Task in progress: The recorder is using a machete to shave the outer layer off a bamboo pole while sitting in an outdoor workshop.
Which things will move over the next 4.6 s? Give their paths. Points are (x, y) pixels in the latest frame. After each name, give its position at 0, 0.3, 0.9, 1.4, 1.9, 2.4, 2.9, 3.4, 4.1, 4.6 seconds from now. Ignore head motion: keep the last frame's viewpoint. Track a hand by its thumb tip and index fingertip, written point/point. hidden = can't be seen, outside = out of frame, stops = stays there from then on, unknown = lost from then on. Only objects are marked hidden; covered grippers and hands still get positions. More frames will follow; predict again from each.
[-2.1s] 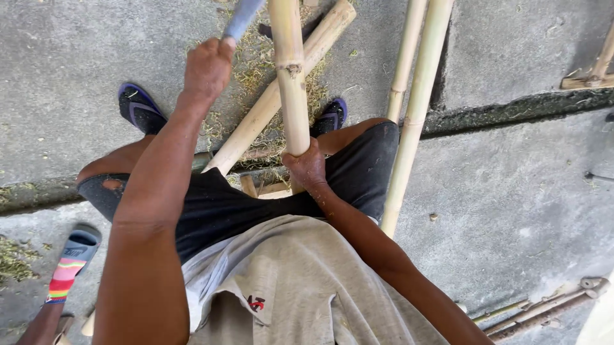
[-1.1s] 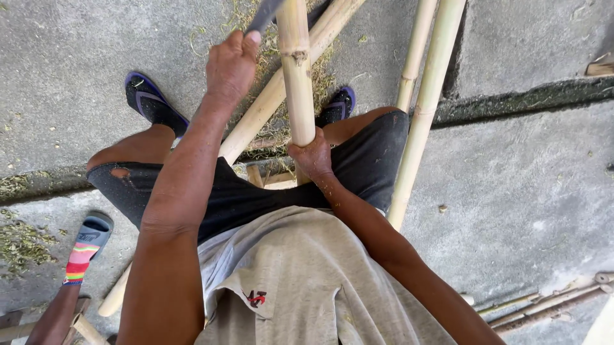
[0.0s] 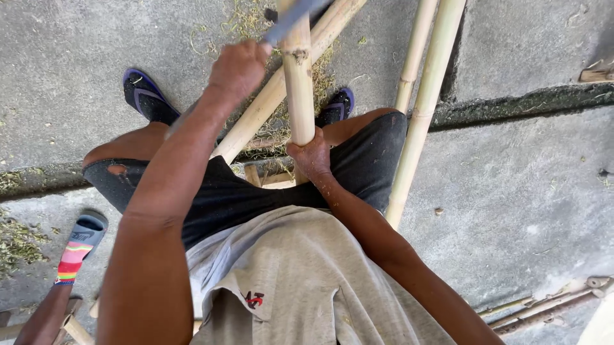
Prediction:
machete: (279, 30) (277, 25) (271, 26) (277, 55) (270, 40) (263, 41) (276, 62) (275, 62) (277, 58) (266, 41)
left hand: (267, 47)/(259, 63) (267, 46)/(257, 55) (262, 46)/(252, 65) (262, 57)/(254, 69) (268, 59)/(268, 74) (262, 63)/(264, 78) (267, 78)/(263, 95) (270, 79)/(270, 90) (267, 73)/(265, 86) (265, 66)/(265, 75)

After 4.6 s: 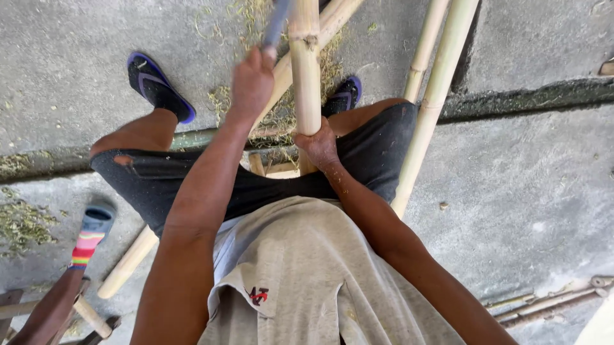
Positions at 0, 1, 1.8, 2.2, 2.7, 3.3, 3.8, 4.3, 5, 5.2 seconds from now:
machete: (274, 29) (291, 52) (282, 36) (292, 49) (289, 48) (291, 44) (288, 46) (288, 34) (291, 58) (290, 51)
left hand: (273, 55)/(272, 64) (276, 61)/(269, 70) (276, 52)/(270, 65) (283, 60)/(273, 71) (274, 55)/(267, 70) (275, 57)/(272, 72) (278, 63)/(276, 77) (289, 63)/(281, 63) (284, 84)/(278, 87) (289, 81)/(282, 79)

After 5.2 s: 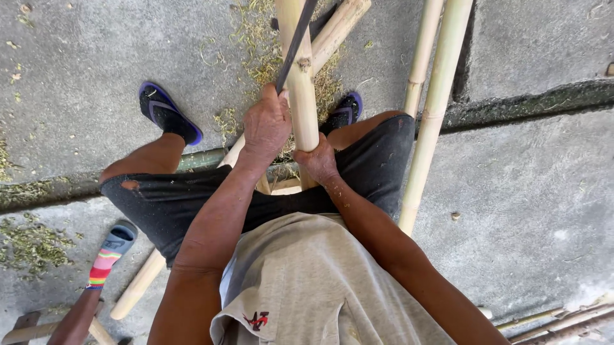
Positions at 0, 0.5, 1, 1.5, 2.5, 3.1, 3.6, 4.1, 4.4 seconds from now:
machete: (285, 71) (295, 77) (293, 75) (298, 75) (290, 72) stops

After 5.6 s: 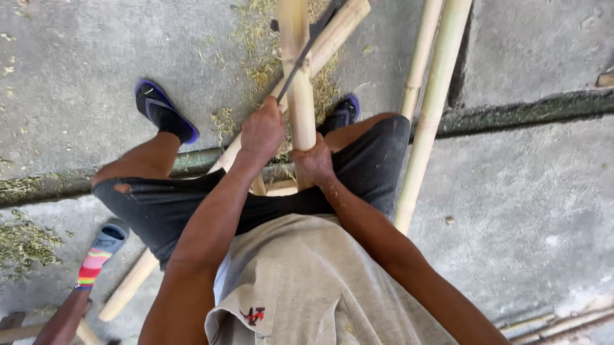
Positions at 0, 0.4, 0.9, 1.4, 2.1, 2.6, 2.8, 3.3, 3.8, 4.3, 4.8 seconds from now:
machete: (288, 82) (287, 81) (283, 78) (283, 78) (243, 37) (274, 61) (264, 57) (283, 80) (267, 61) (276, 73) (282, 68)
left hand: (280, 106)/(276, 107) (278, 103)/(273, 104) (277, 103)/(275, 105) (278, 103)/(273, 103) (252, 61)/(259, 73) (266, 82)/(265, 91) (266, 84)/(269, 96) (271, 94)/(269, 101) (272, 90)/(271, 99) (273, 92)/(269, 107) (272, 77)/(266, 90)

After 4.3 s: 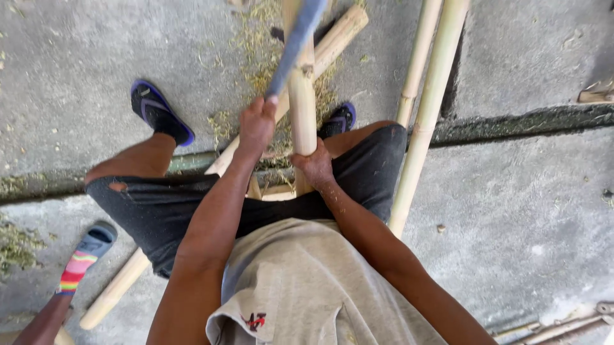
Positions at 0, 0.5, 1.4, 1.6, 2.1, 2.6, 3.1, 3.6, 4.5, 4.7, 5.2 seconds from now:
machete: (279, 77) (286, 72) (287, 59) (289, 62) (293, 67) (292, 76) (293, 78) (298, 74) (287, 64) (278, 53) (285, 55)
left hand: (276, 96)/(271, 110) (276, 81)/(270, 94) (281, 81)/(269, 84) (281, 80)/(269, 82) (284, 86)/(273, 88) (283, 92)/(272, 95) (278, 96)/(272, 96) (286, 91)/(277, 96) (274, 78)/(267, 92) (268, 71)/(264, 84) (274, 73)/(267, 84)

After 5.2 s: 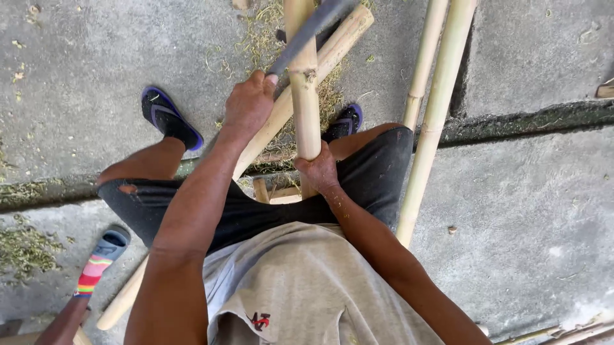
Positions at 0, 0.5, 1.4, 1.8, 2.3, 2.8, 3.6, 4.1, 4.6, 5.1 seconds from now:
machete: (284, 59) (264, 53) (287, 76) (287, 77) (286, 76) (282, 73) (287, 85) (286, 78) (281, 80) (294, 92)
left hand: (274, 78)/(268, 89) (270, 81)/(268, 90) (271, 84)/(263, 94) (271, 84)/(265, 95) (276, 90)/(272, 102) (277, 94)/(276, 108) (277, 103)/(269, 106) (280, 101)/(272, 102) (282, 107)/(275, 109) (289, 115)/(283, 118)

